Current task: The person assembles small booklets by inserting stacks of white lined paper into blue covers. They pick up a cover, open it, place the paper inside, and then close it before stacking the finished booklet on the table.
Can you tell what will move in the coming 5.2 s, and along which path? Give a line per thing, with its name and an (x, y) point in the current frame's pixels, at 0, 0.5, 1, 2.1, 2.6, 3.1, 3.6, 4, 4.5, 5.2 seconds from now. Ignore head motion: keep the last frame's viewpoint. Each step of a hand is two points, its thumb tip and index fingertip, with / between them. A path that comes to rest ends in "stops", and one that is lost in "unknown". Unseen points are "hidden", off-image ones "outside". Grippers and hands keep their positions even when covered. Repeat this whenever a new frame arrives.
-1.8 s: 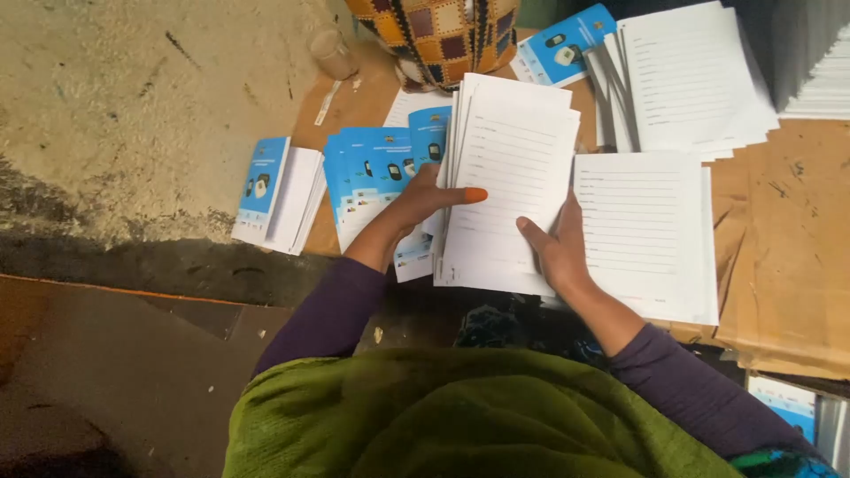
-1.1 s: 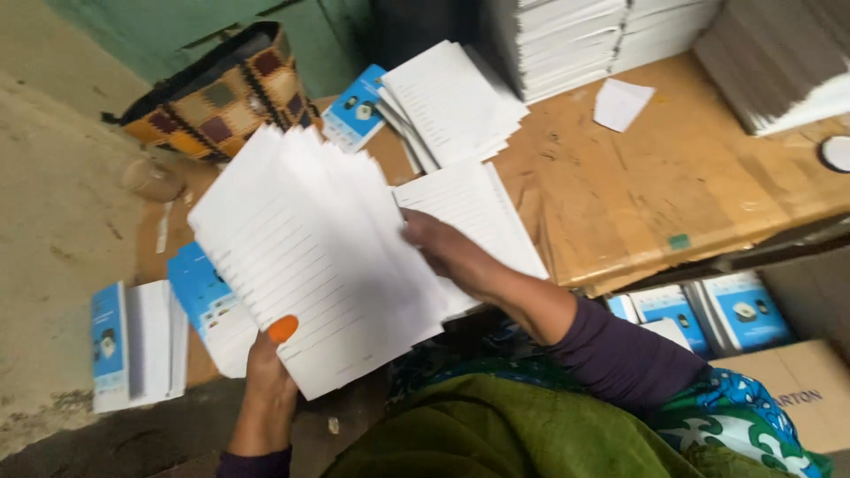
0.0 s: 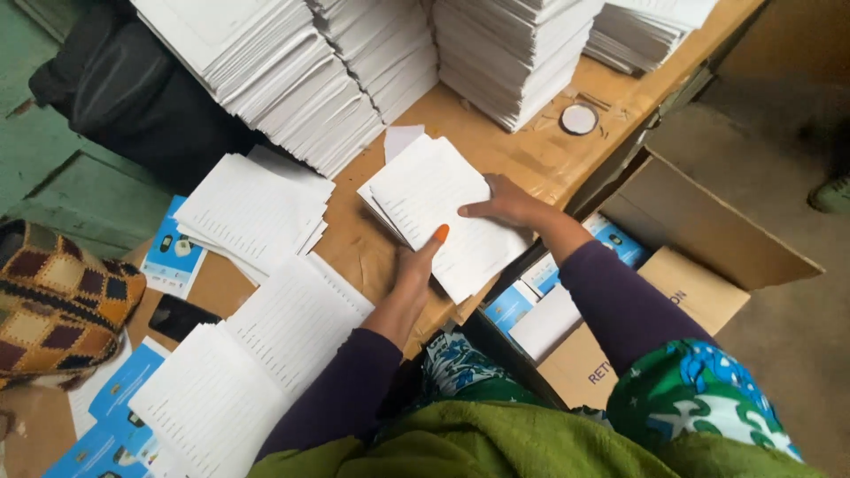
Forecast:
stack of white lined paper: (445, 215) (426, 224) (322, 350) (322, 350) (322, 350) (322, 350) (322, 350) (322, 350) (322, 350) hidden
stack of white lined paper: (206, 405) (206, 405) (206, 405) (216, 415) (190, 470) (290, 395) (461, 201) (443, 202) (429, 225) (429, 225)
left hand: (454, 215)/(426, 229) (434, 254)/(428, 239) (225, 430)/(190, 413) outside outside outside/(206, 433) (393, 305)/(386, 249) (413, 266)/(388, 240) (279, 376)/(258, 358) (235, 428)/(274, 372)
right hand: (453, 211)/(470, 184) (453, 221)/(457, 187) (361, 319)/(370, 319) (283, 432)/(264, 402) (277, 455)/(258, 426) (266, 439)/(310, 327) (488, 203)/(474, 146) (453, 196)/(452, 171) (501, 257)/(469, 211) (338, 345)/(344, 321)

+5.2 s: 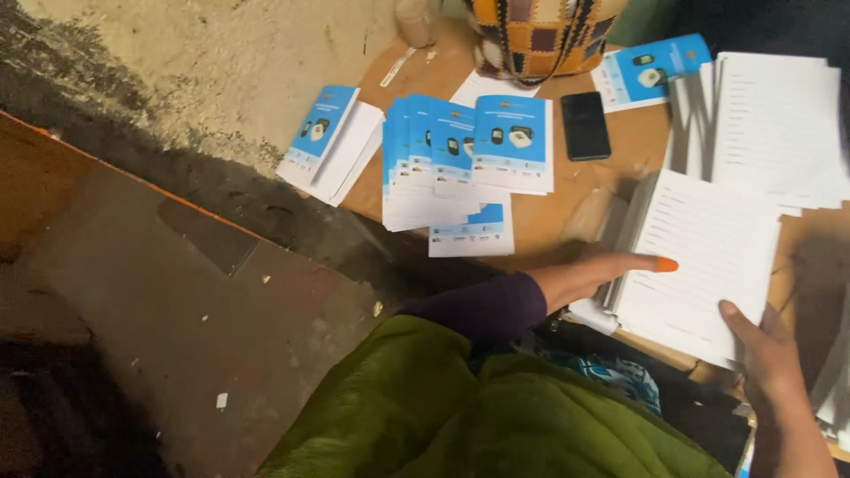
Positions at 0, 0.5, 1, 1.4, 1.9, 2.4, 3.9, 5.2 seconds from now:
stack of white lined paper: (697, 266) (704, 271) (665, 309) (647, 257) (656, 252) (654, 268) (622, 114) (621, 118)
black smartphone: (584, 125) (584, 125) (584, 125) (584, 125) (589, 113) (589, 110) (461, 80) (461, 80)
left hand: (677, 266)/(660, 252) (673, 264)/(676, 265) (617, 294)/(640, 298) (622, 255)/(630, 223) (625, 130)/(580, 92) (598, 100)/(587, 89) (596, 101)/(594, 74) (789, 104)/(757, 127)
right hand: (726, 307)/(732, 296) (747, 307)/(743, 296) (754, 310)/(726, 301) (678, 278)/(680, 258) (680, 264)/(685, 237) (683, 274)/(691, 248) (657, 107)/(693, 103) (834, 158)/(844, 159)

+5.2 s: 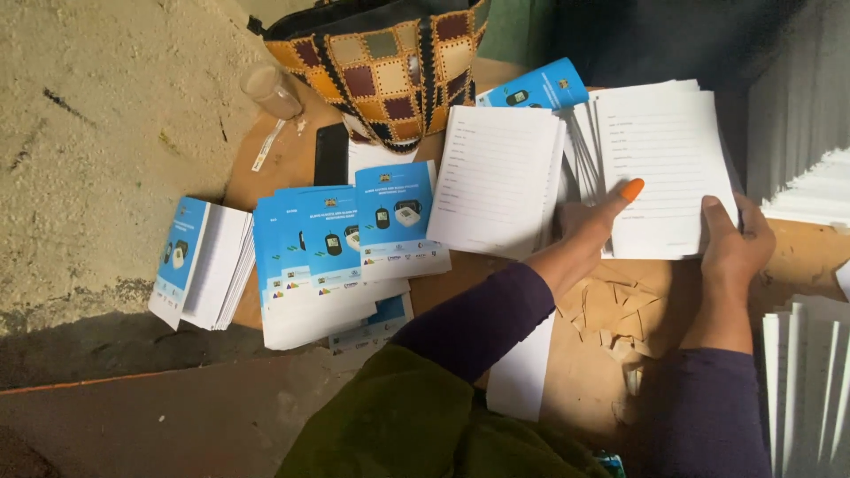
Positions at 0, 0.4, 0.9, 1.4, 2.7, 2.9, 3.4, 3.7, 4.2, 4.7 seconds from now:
stack of white lined paper: (660, 170) (661, 169) (669, 170) (674, 227) outside outside outside stops
thin set of white lined pages: hidden hidden hidden hidden (671, 217) (671, 217) (671, 217) (637, 168) (635, 166) (664, 185)
left hand: (642, 184)/(626, 187) (637, 182)/(639, 181) (648, 183)/(648, 180) (636, 246)/(610, 235) outside outside/(849, 455) (666, 288)/(671, 272) (611, 205)/(564, 181) (608, 190)/(557, 187) (641, 203)/(602, 192)
right hand: (713, 200)/(725, 195) (714, 200)/(731, 196) (716, 205)/(727, 200) (740, 288)/(757, 267) outside outside unknown

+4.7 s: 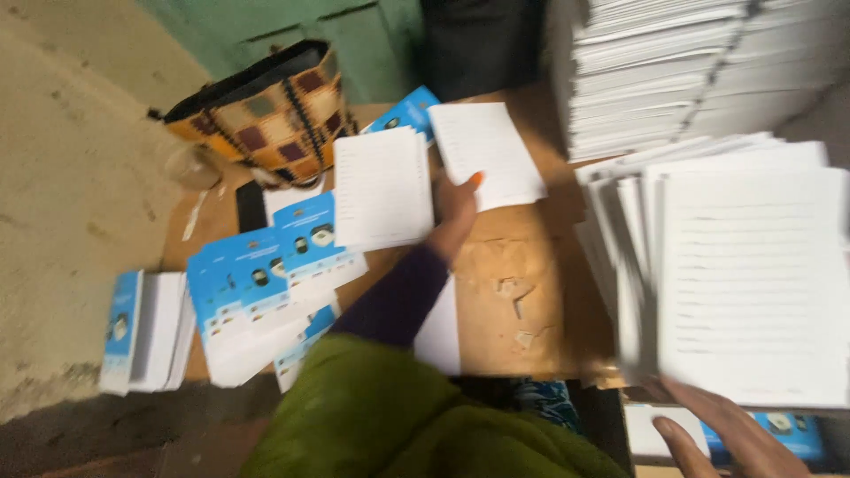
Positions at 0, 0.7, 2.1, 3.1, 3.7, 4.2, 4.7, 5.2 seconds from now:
thin set of white lined pages: (486, 155) (828, 192) (717, 226) stops
bunch of folded blue booklet covers: (316, 243) (316, 243) (316, 243) (316, 243) (316, 243) (323, 244) (283, 280) (430, 322)
left hand: (482, 174)/(457, 175) (502, 368)/(488, 335) (225, 366)/(217, 356) (236, 351)/(225, 348) (188, 342)/(183, 341) (319, 265)/(288, 266) (263, 336)/(237, 324) (400, 359)/(381, 322)
right hand: (661, 420)/(661, 380) outside (512, 393)/(502, 368) (507, 369)/(499, 361) (500, 356)/(500, 347) (508, 369)/(504, 360) (500, 362)/(496, 353) (465, 382)/(468, 357)

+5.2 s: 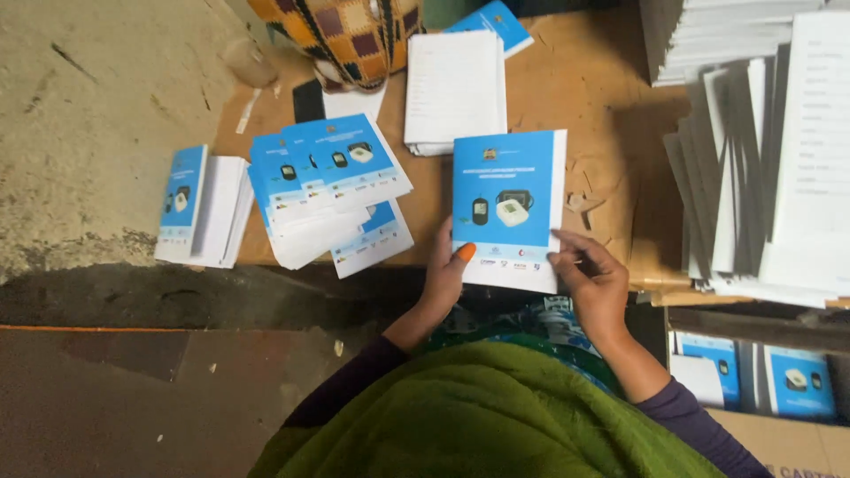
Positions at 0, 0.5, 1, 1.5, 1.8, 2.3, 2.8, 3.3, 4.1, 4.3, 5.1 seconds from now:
thin set of white lined pages: (821, 126) (821, 126) (821, 126) (821, 126) (821, 126) (821, 126) outside (679, 135) (583, 234) (585, 227) hidden
bunch of folded blue booklet covers: (507, 210) (539, 215) (539, 215) (538, 218) (543, 214) (521, 232) (507, 227) (512, 225) (459, 204) (398, 176) (521, 221)
single blue booklet cover: hidden hidden hidden hidden (548, 212) (540, 238) (530, 230) (535, 228) (545, 230) (546, 226) hidden
left hand: (474, 242)/(453, 210) (531, 287)/(545, 237) (550, 285)/(553, 219) (548, 279)/(560, 227) (507, 267)/(538, 244) (495, 227)/(482, 225) (462, 231)/(463, 241) (461, 240)/(451, 231) (439, 225)/(442, 224) (374, 213)/(373, 178) (467, 239)/(442, 193)
right hand: (550, 257)/(557, 232) (569, 246)/(572, 234) (560, 249)/(560, 244) (554, 252)/(556, 254) (561, 260)/(565, 255) (681, 230)/(708, 215) (802, 191)/(823, 198) (639, 207)/(637, 170) (536, 271)/(538, 235) (553, 270)/(546, 243) unknown

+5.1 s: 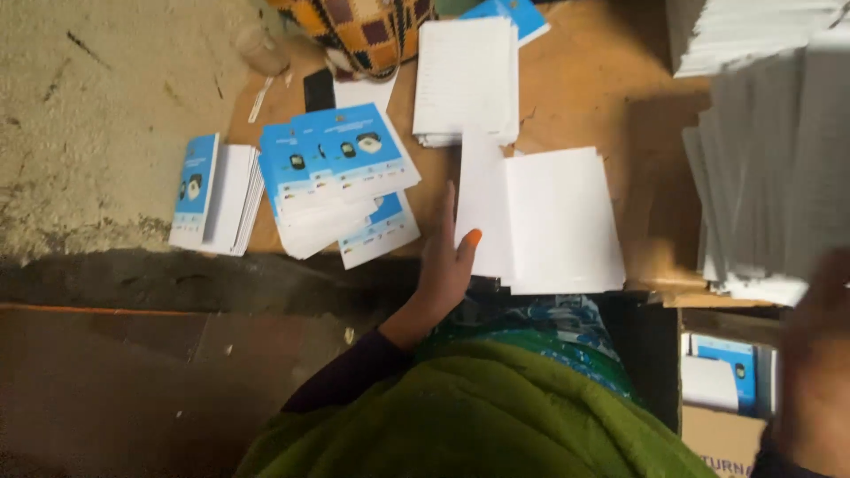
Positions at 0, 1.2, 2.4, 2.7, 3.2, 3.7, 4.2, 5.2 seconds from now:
thin set of white lined pages: hidden (585, 194) (585, 194) (585, 194) (585, 194) (585, 194) (585, 194) (642, 198)
bunch of folded blue booklet covers: (531, 216) (522, 203) (525, 194) (525, 194) (528, 194) (530, 196) (528, 200) (536, 207)
left hand: (474, 233)/(450, 186) (547, 282)/(528, 213) (531, 274)/(534, 233) (530, 270)/(533, 232) (528, 272)/(537, 237) (526, 269)/(531, 236) (510, 259)/(502, 260) (529, 257)/(514, 235)

